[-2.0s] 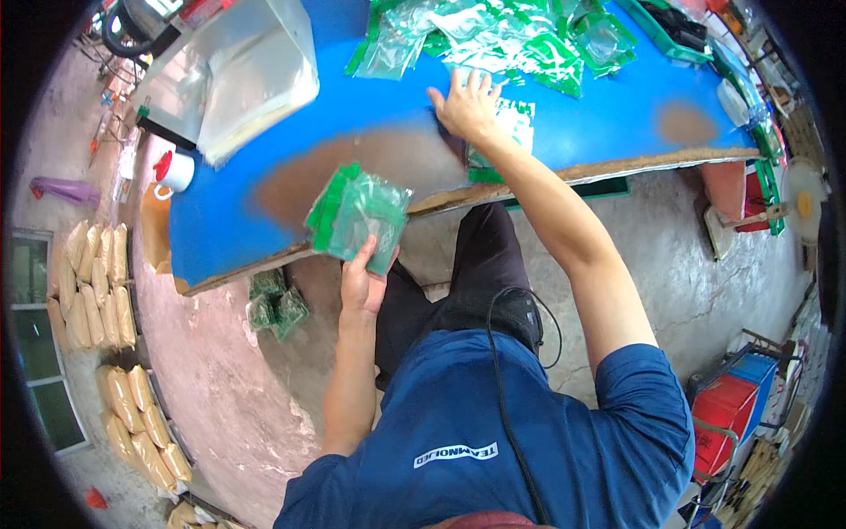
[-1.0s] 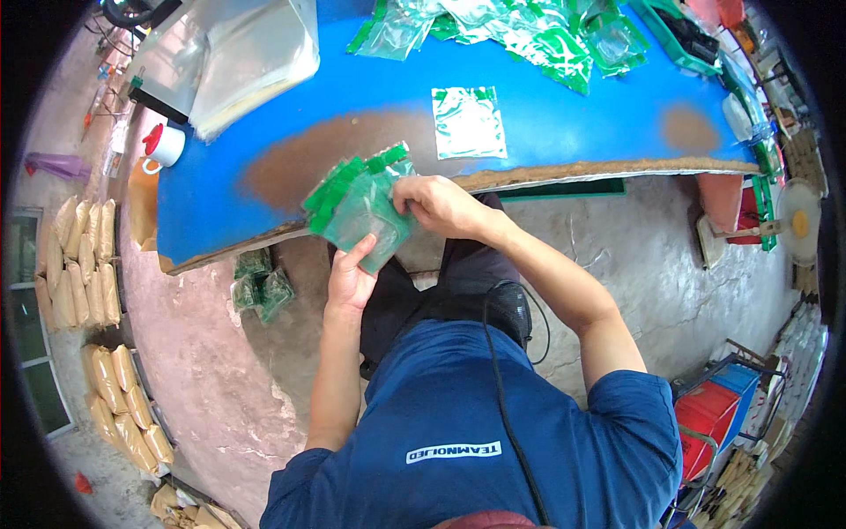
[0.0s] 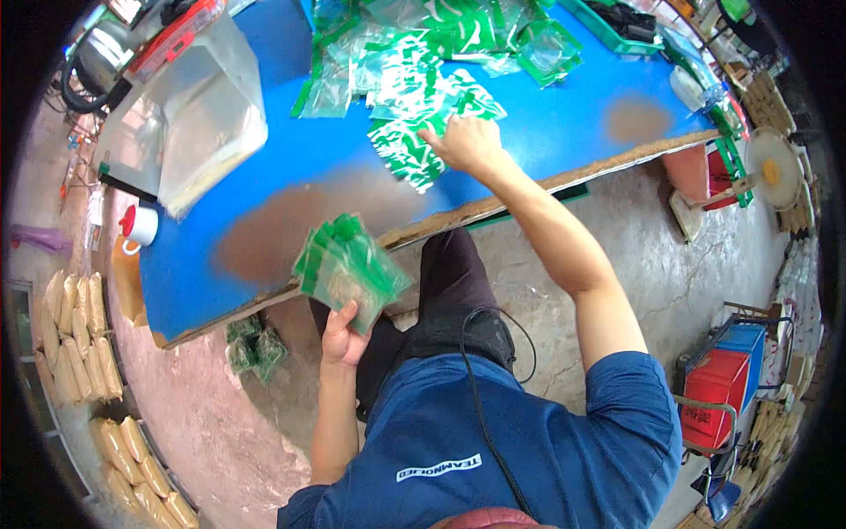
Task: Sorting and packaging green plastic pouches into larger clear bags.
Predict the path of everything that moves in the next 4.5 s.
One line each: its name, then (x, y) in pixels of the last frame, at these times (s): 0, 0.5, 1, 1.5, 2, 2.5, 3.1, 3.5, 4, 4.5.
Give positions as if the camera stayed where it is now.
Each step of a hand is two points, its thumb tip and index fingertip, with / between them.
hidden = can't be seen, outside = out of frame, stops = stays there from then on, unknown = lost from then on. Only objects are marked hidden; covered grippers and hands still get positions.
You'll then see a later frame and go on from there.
stack of green-topped pouches: (348, 271) (319, 291) (311, 301) (329, 273) (332, 279) (315, 288) (332, 269) (333, 267) (310, 288) (320, 296)
single green-topped pouch: hidden (409, 175) (375, 244) hidden hidden hidden hidden hidden hidden hidden
single green-topped pouch: hidden hidden (403, 147) (370, 196) hidden hidden hidden hidden hidden hidden
single green-topped pouch: hidden hidden hidden hidden (376, 99) (349, 219) hidden hidden hidden hidden
single green-topped pouch: hidden hidden hidden hidden hidden (352, 147) (352, 147) (357, 141) (324, 210) (336, 200)
left hand: (349, 306)/(351, 281) (330, 331)/(334, 291) (314, 335)/(310, 304) (340, 305)/(339, 282) (340, 311)/(335, 289) (331, 315)/(322, 288) (341, 306)/(340, 279) (344, 309)/(344, 278) (323, 316)/(322, 288) (330, 331)/(332, 301)
right hand: (418, 138)/(456, 126) (368, 271)/(372, 265) (398, 247)/(390, 225) (379, 242)/(372, 214) (368, 123)/(385, 90) (372, 249)/(351, 219) (373, 207)/(382, 179) (349, 185)/(356, 149) (372, 276)/(337, 254) (374, 243)/(366, 209)

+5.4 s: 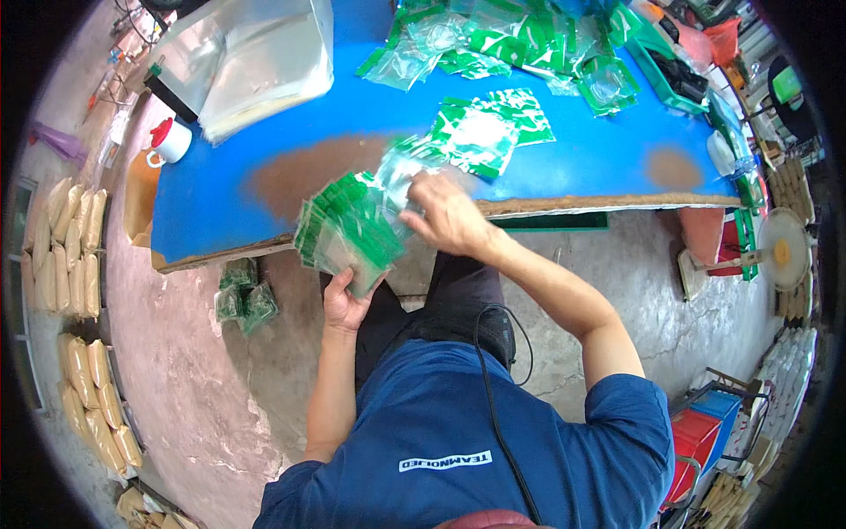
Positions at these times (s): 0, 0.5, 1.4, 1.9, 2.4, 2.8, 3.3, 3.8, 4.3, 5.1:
stack of green-topped pouches: (349, 230) (362, 240) (355, 235) (333, 254) (351, 233) (371, 227) (371, 225) (370, 159) (373, 147) (385, 156)
single green-topped pouch: (473, 135) (467, 129) (392, 175) hidden hidden hidden hidden hidden hidden hidden
single green-topped pouch: hidden hidden (462, 133) (396, 181) hidden hidden hidden hidden hidden hidden
single green-topped pouch: hidden hidden (460, 146) (460, 146) (433, 154) hidden hidden hidden hidden hidden
left hand: (349, 268)/(356, 241) (349, 283)/(361, 255) (339, 276)/(353, 247) (325, 296)/(337, 267) (340, 275)/(354, 244) (365, 268)/(372, 241) (351, 268)/(363, 236) (382, 206)/(353, 136) (368, 178)/(315, 138) (387, 193)/(355, 135)
right hand: (407, 215)/(410, 185) (479, 137)/(496, 110) (395, 217)/(392, 183) (400, 231)/(402, 196) (443, 150)/(433, 134) (465, 144)/(488, 125) (413, 208)/(406, 203) (387, 200)/(398, 139) (373, 186)/(390, 132) (398, 181)/(418, 117)

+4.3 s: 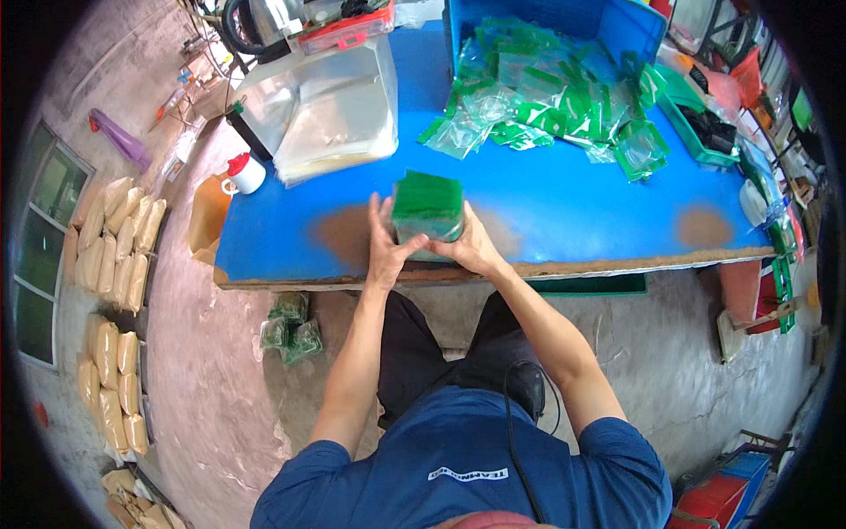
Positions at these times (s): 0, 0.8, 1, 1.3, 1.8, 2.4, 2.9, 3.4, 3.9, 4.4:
stack of green-topped pouches: (428, 210) (439, 220) (419, 230) (436, 244) (513, 230) (541, 228) (531, 218) (465, 270) (487, 243) (528, 248)
large clear plastic bag: hidden hidden hidden hidden hidden (337, 133) (349, 166) (402, 246) (467, 239) (507, 231)
large clear plastic bag: hidden hidden hidden hidden hidden hidden hidden (367, 202) (368, 181) (346, 151)
left hand: (423, 238)/(378, 198) (439, 252)/(413, 199) (441, 256)/(422, 208) (396, 223)/(385, 193) (393, 172)/(388, 168) (333, 137)/(328, 149) (364, 128)/(349, 133) (426, 203)/(408, 220) (432, 268)/(433, 269) (328, 168)/(301, 150)
right hand: (426, 245)/(444, 198) (448, 243)/(468, 186) (429, 250)/(411, 175) (424, 238)/(430, 215) (530, 213)/(516, 212) (567, 207)/(546, 202) (556, 203)/(537, 201) (474, 238)/(466, 240) (494, 220)/(486, 217) (533, 224)/(530, 212)

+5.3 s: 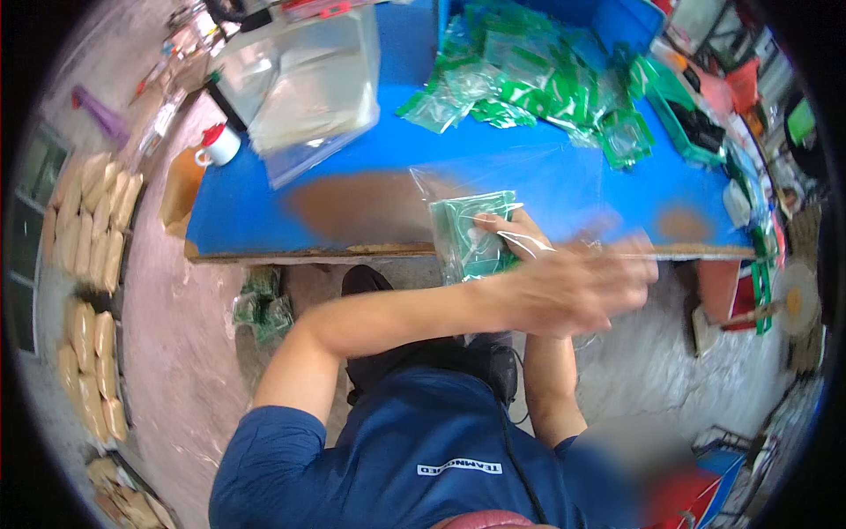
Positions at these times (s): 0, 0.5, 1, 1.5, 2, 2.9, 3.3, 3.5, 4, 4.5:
stack of green-topped pouches: (473, 235) (439, 243) (433, 205) (421, 209) (418, 195) (419, 177) (435, 170) (420, 132) (304, 177) (304, 177)
large clear plastic bag: (513, 218) (463, 245) (449, 221) (435, 241) (428, 232) (419, 188) (432, 128) (418, 100) (428, 229) (312, 209)
large clear plastic bag: (317, 140) (317, 140) (317, 140) (317, 140) (317, 140) (317, 140) (317, 140) (317, 140) (327, 120) (304, 120)
left hand: (591, 293)/(604, 261) (380, 203)/(420, 208) (394, 203)/(398, 200) (387, 218)/(391, 214) (333, 208)/(325, 189) (338, 180)/(340, 176) (323, 109)/(331, 109) (299, 91)/(311, 87) (314, 154)/(293, 141) (294, 109)/(281, 96)
right hand: (478, 215)/(477, 214) (443, 213)/(432, 206) (507, 198)/(453, 190) (456, 221)/(432, 230) (488, 316)/(476, 323) (505, 163)/(503, 154) (500, 94)/(501, 94) (506, 79)/(503, 78) (524, 240)/(505, 235) (514, 86)/(528, 52)

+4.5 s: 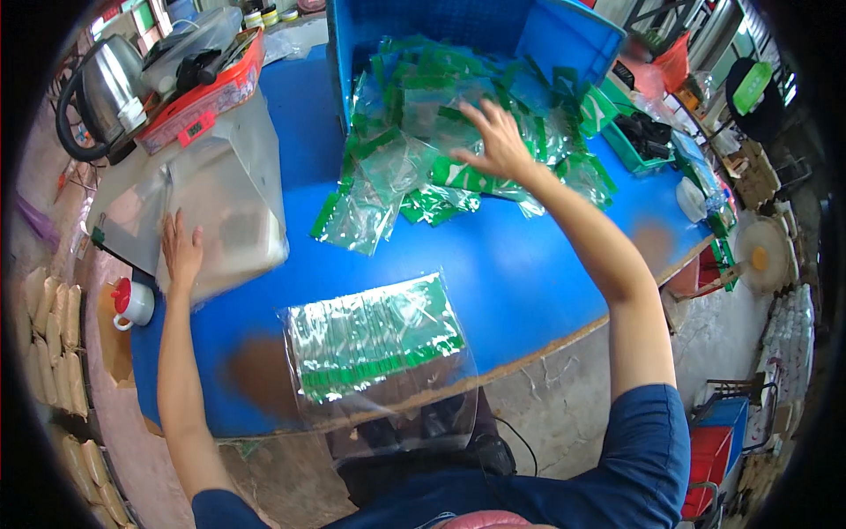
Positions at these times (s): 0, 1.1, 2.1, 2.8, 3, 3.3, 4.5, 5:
heap of loose green pouches: (456, 132) (461, 185) (472, 200) (463, 229) stops
small bunch of green pouches: hidden hidden (511, 235) (539, 258) (489, 293) (474, 340) (359, 322) (342, 315)
left hand: (210, 229)/(193, 212) (330, 332)/(306, 287) (432, 306)/(397, 265) (467, 364)/(458, 351) (483, 355)/(492, 348) (470, 365)/(476, 359) (367, 329)/(361, 317) (326, 329)/(342, 317)
right hand: (459, 157)/(470, 108) (400, 159)/(421, 126) (515, 229)/(566, 208) (555, 252)/(556, 235) (516, 292)/(514, 282) (513, 328)/(510, 333) (386, 391)/(391, 353) (411, 343)/(415, 325)

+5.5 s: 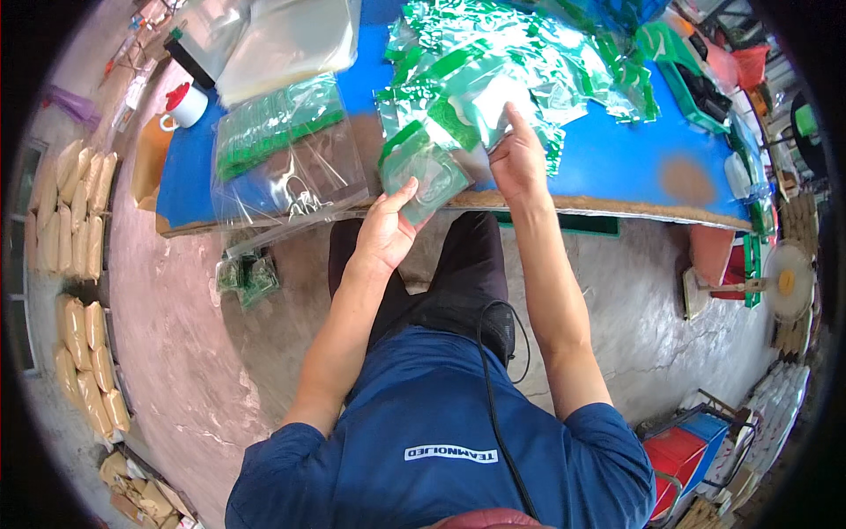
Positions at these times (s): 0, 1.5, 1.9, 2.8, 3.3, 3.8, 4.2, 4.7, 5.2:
small bunch of green pouches: (423, 169) (414, 182) (370, 174) (378, 209) (372, 206) (373, 208) (378, 218) (377, 221) (392, 200)
single green-topped pouch: hidden (419, 182) (447, 179) hidden hidden hidden hidden hidden hidden
single green-topped pouch: hidden (417, 115) (417, 115) (407, 119) (409, 156) (403, 176) hidden hidden hidden
single green-topped pouch: hidden hidden hidden hidden hidden hidden (434, 102) (436, 175) hidden
left hand: (410, 180)/(414, 168) (413, 206)/(416, 186) (368, 195)/(386, 184) (384, 233)/(387, 223) (382, 221)/(389, 212) (384, 224)/(391, 213) (382, 243)/(386, 224) (380, 256)/(382, 229) (409, 222)/(412, 206)
right hand: (513, 103)/(501, 95) (449, 192)/(455, 178) (472, 185)/(469, 186) (418, 160)/(418, 137) (436, 183)/(428, 168) (429, 188)/(421, 174) (404, 140)/(430, 114) (448, 200)/(439, 163) (414, 221)/(436, 211)

